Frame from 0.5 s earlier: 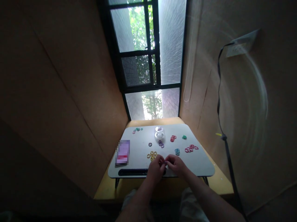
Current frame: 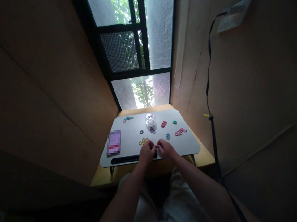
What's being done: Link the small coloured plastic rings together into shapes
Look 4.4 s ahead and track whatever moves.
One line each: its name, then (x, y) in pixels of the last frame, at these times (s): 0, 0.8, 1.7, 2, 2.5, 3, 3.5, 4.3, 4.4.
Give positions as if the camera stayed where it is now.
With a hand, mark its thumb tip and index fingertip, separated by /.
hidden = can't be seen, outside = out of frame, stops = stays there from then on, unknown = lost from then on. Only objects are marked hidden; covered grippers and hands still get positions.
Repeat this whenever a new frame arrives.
left hand: (154, 146)/(153, 147) (155, 145)/(156, 146) (155, 147)/(158, 144) (155, 147)/(159, 144) (156, 147)/(159, 145) (157, 146)/(157, 147) (156, 144)/(155, 146) (157, 149)/(158, 146) (156, 148)/(158, 147)

